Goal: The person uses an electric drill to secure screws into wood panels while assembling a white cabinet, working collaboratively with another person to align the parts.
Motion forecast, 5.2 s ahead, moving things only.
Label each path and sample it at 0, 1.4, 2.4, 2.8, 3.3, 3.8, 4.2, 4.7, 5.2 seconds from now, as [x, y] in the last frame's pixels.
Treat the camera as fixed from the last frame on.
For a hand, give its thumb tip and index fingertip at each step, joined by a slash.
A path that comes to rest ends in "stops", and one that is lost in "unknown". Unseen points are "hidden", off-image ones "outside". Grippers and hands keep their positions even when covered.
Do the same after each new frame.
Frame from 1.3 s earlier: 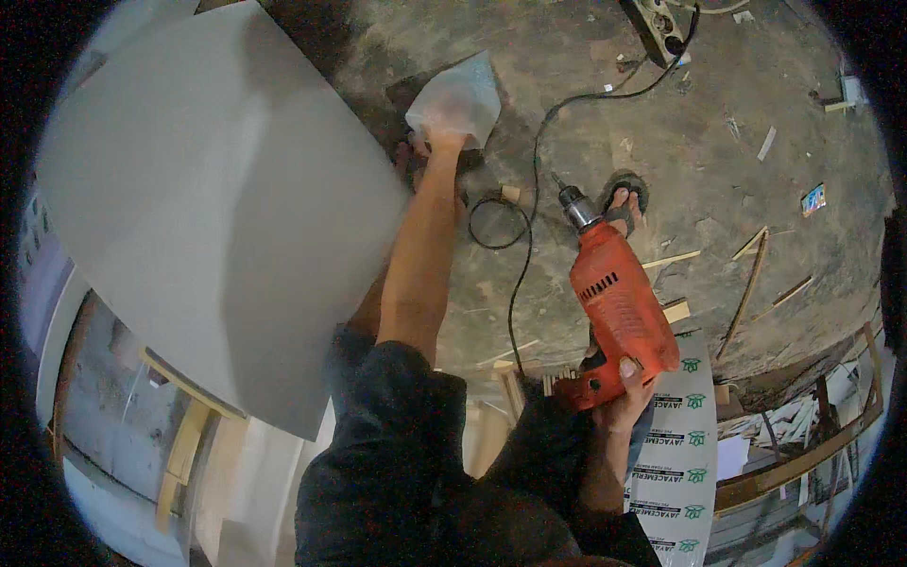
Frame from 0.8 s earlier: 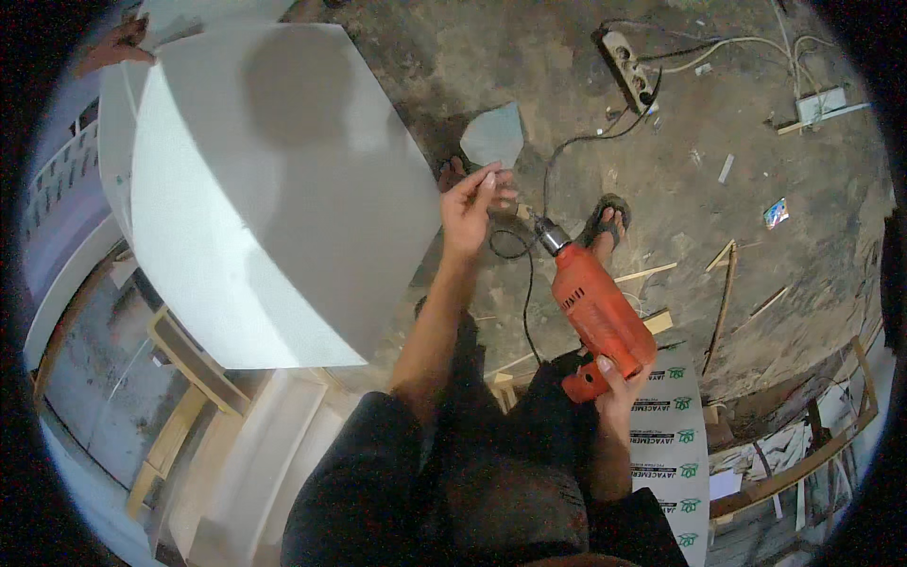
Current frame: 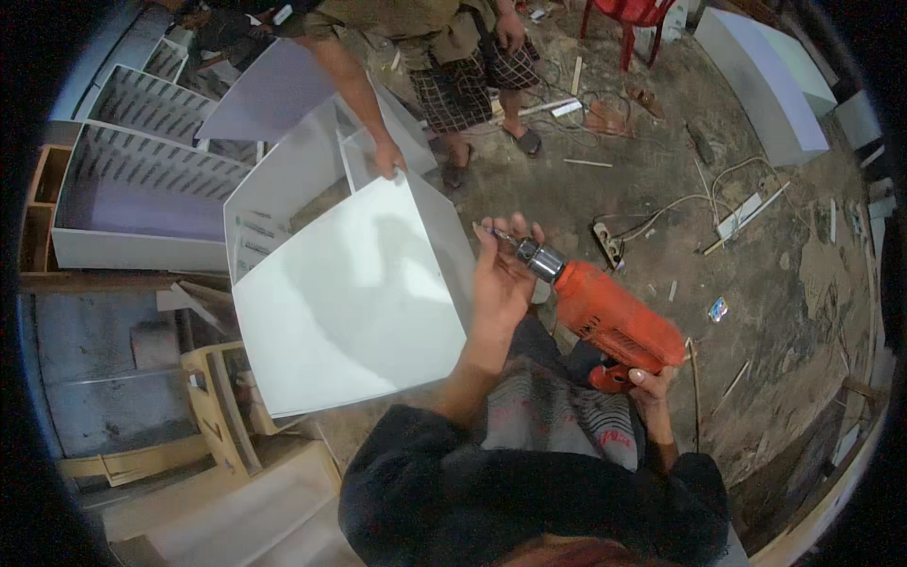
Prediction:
orange electric drill: [609, 315] [595, 239] [466, 195] [456, 192] [447, 193] [433, 193] [419, 183] [405, 182] [401, 189]
small screw: [490, 228] [460, 209] [419, 194] [419, 193] [418, 194] [427, 194] stops
left hand: [477, 231]/[487, 222] [448, 209]/[464, 200] [417, 197]/[428, 188] [415, 195]/[432, 189] [417, 197]/[430, 189] [425, 197]/[441, 191] [427, 198]/[438, 190] [429, 200]/[441, 191] [433, 203]/[440, 193]
right hand: [630, 374]/[646, 322] [624, 290]/[633, 240] [464, 214]/[477, 178] [453, 214]/[462, 174] [443, 217]/[449, 174] [427, 209]/[416, 194] [410, 196]/[403, 185] [388, 191]/[386, 194] [386, 186]/[385, 195]

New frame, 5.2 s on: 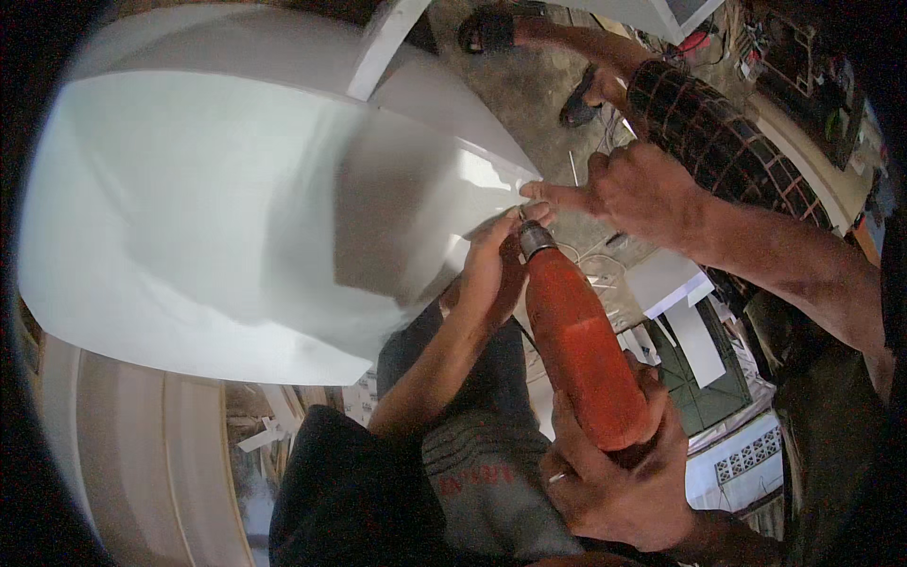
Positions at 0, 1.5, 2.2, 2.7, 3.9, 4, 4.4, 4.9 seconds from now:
orange electric drill: [578, 340] [597, 340] [594, 332] [595, 323] [521, 349] [521, 328] [516, 314] [504, 312]
left hand: [509, 214]/[535, 210] [565, 239]/[574, 225] [558, 231]/[571, 221] [559, 224]/[568, 219] [451, 256]/[444, 249] [413, 251]/[407, 247] [404, 213]/[397, 202] [401, 217]/[398, 212]
right hand: [600, 445]/[573, 421] [586, 397]/[647, 361] [577, 385]/[636, 356] [582, 370]/[634, 344] [524, 364]/[530, 357] [526, 346]/[530, 341] [527, 334]/[521, 331] [512, 333]/[513, 328]

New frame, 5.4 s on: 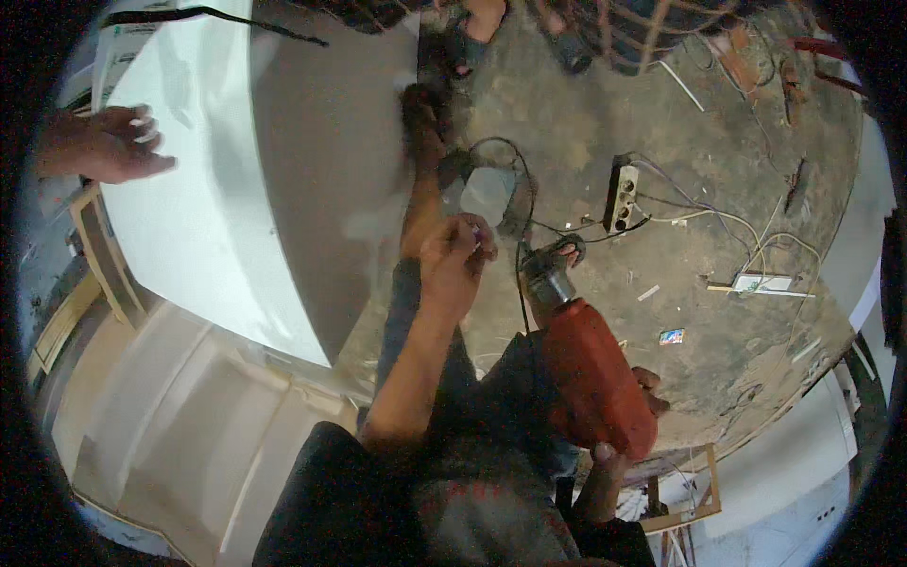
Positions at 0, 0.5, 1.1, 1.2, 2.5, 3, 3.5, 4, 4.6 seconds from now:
orange electric drill: [591, 371] [584, 556] outside outside outside outside outside [438, 545] [121, 344]
small screw: [478, 234] [470, 522] outside outside hidden hidden hidden hidden hidden
left hand: [467, 224]/[478, 221] [425, 523]/[444, 510] outside outside outside [541, 554]/[557, 559] [452, 486]/[467, 495] [379, 425]/[390, 427] [320, 369]/[307, 348]
right hand: [607, 423]/[640, 380] outside/[637, 537] outside outside outside outside outside outside unknown

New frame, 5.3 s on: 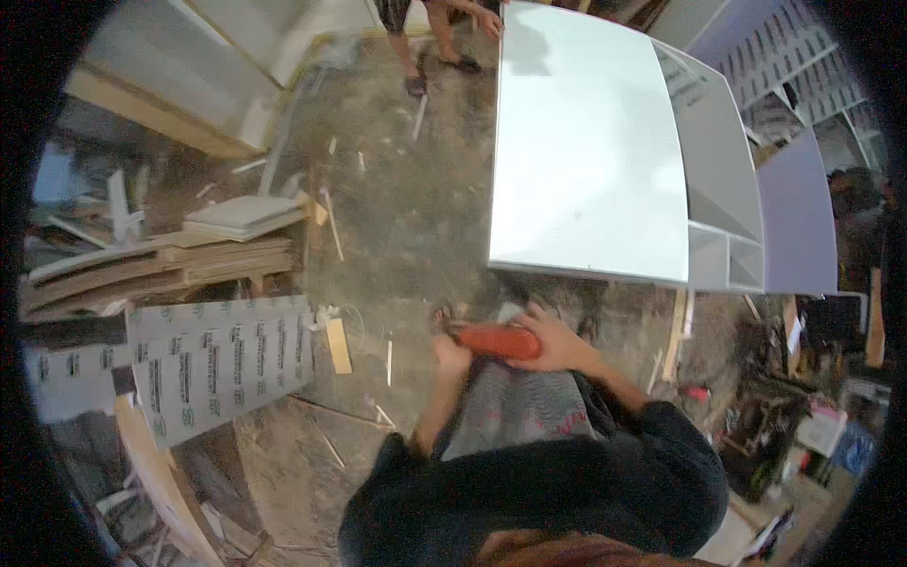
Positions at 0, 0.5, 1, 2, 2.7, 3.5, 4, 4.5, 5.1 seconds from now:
orange electric drill: [496, 340] [392, 336] [432, 352] [420, 392] [389, 310] [452, 253] [484, 236] [459, 186] [455, 201]
left hand: [461, 333]/[452, 318] [360, 319]/[366, 321] [400, 292]/[405, 297] [401, 322]/[404, 329] [368, 262]/[370, 265] [429, 202]/[432, 205] [479, 183]/[481, 189] [461, 153]/[464, 155] [464, 182]/[470, 179]
right hand: [515, 368]/[511, 325] [391, 361]/[392, 314] [425, 388]/[449, 353] [408, 428]/[434, 408] [371, 337]/[396, 304] [441, 274]/[471, 246] [472, 244]/[508, 232] [441, 183]/[476, 174] [438, 203]/[476, 207]

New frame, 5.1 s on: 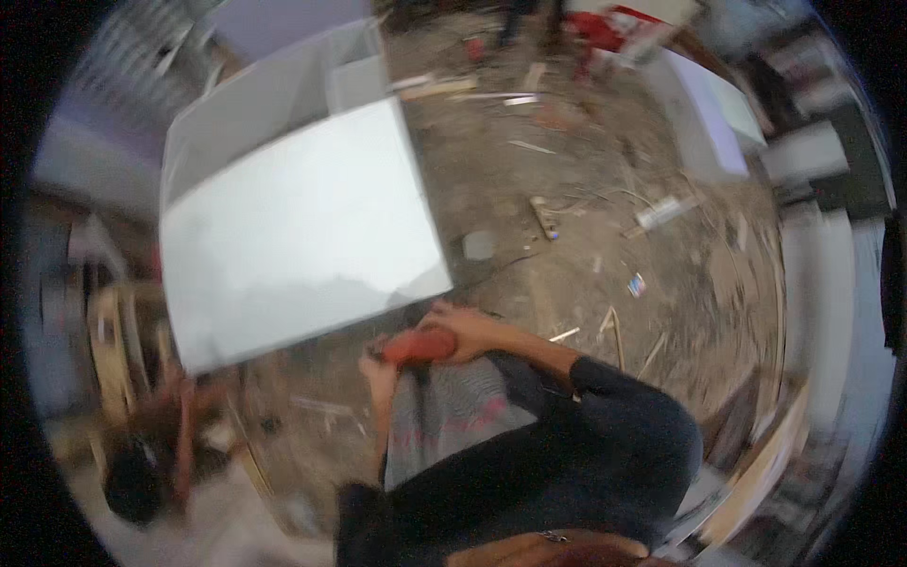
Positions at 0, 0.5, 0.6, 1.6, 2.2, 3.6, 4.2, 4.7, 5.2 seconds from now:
orange electric drill: [418, 346] [448, 319] [444, 320] [431, 313] [434, 314] [422, 324] [428, 324] stops
left hand: [390, 344]/[382, 339] [389, 326]/[394, 323] [384, 330]/[388, 326] [375, 326]/[376, 319] [378, 326]/[380, 319] [369, 326]/[375, 323] stops
right hand: [438, 362]/[423, 325] [466, 334]/[450, 300] [463, 332]/[446, 299] [449, 332]/[431, 301] [452, 332]/[435, 301] [448, 342]/[431, 305] [450, 344]/[437, 306] stops

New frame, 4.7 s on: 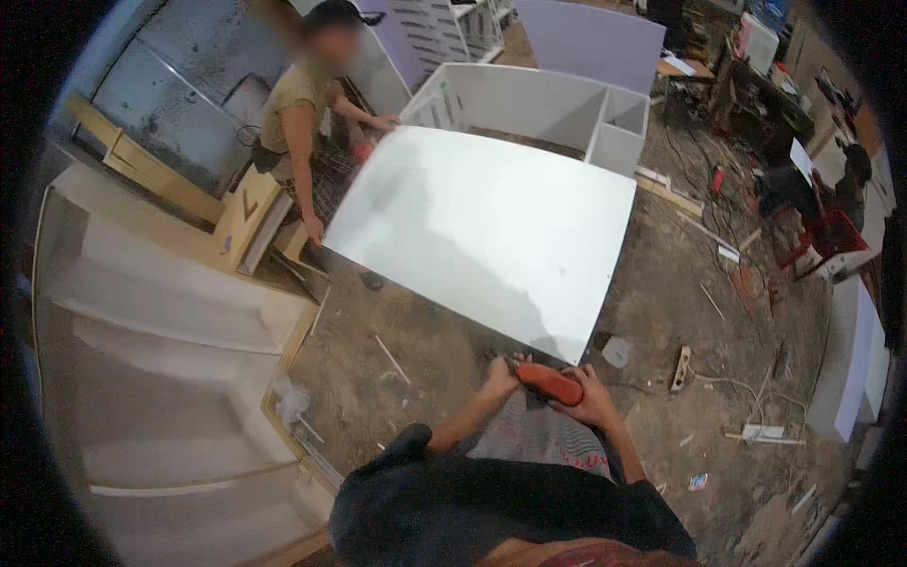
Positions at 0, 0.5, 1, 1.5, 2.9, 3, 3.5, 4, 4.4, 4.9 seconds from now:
orange electric drill: [547, 381] [544, 383] [542, 378] [545, 382] [542, 376] [531, 375] [429, 348] [331, 318] [339, 301] [376, 284]
left hand: [506, 353]/[511, 355] [505, 351]/[508, 353] [511, 361]/[519, 361] [525, 364]/[527, 364] [494, 354]/[500, 352] [483, 357]/[488, 356] [412, 345]/[415, 339] [329, 320]/[332, 316] [332, 299]/[336, 297] [367, 277]/[378, 280]
right hand: [553, 405]/[566, 372] [555, 407]/[568, 372] [554, 407]/[570, 373] [554, 413]/[570, 376] [542, 398]/[551, 367] [529, 394]/[537, 364] [415, 356]/[422, 332] [303, 326]/[316, 301] [317, 309]/[332, 284] [353, 290]/[373, 264]

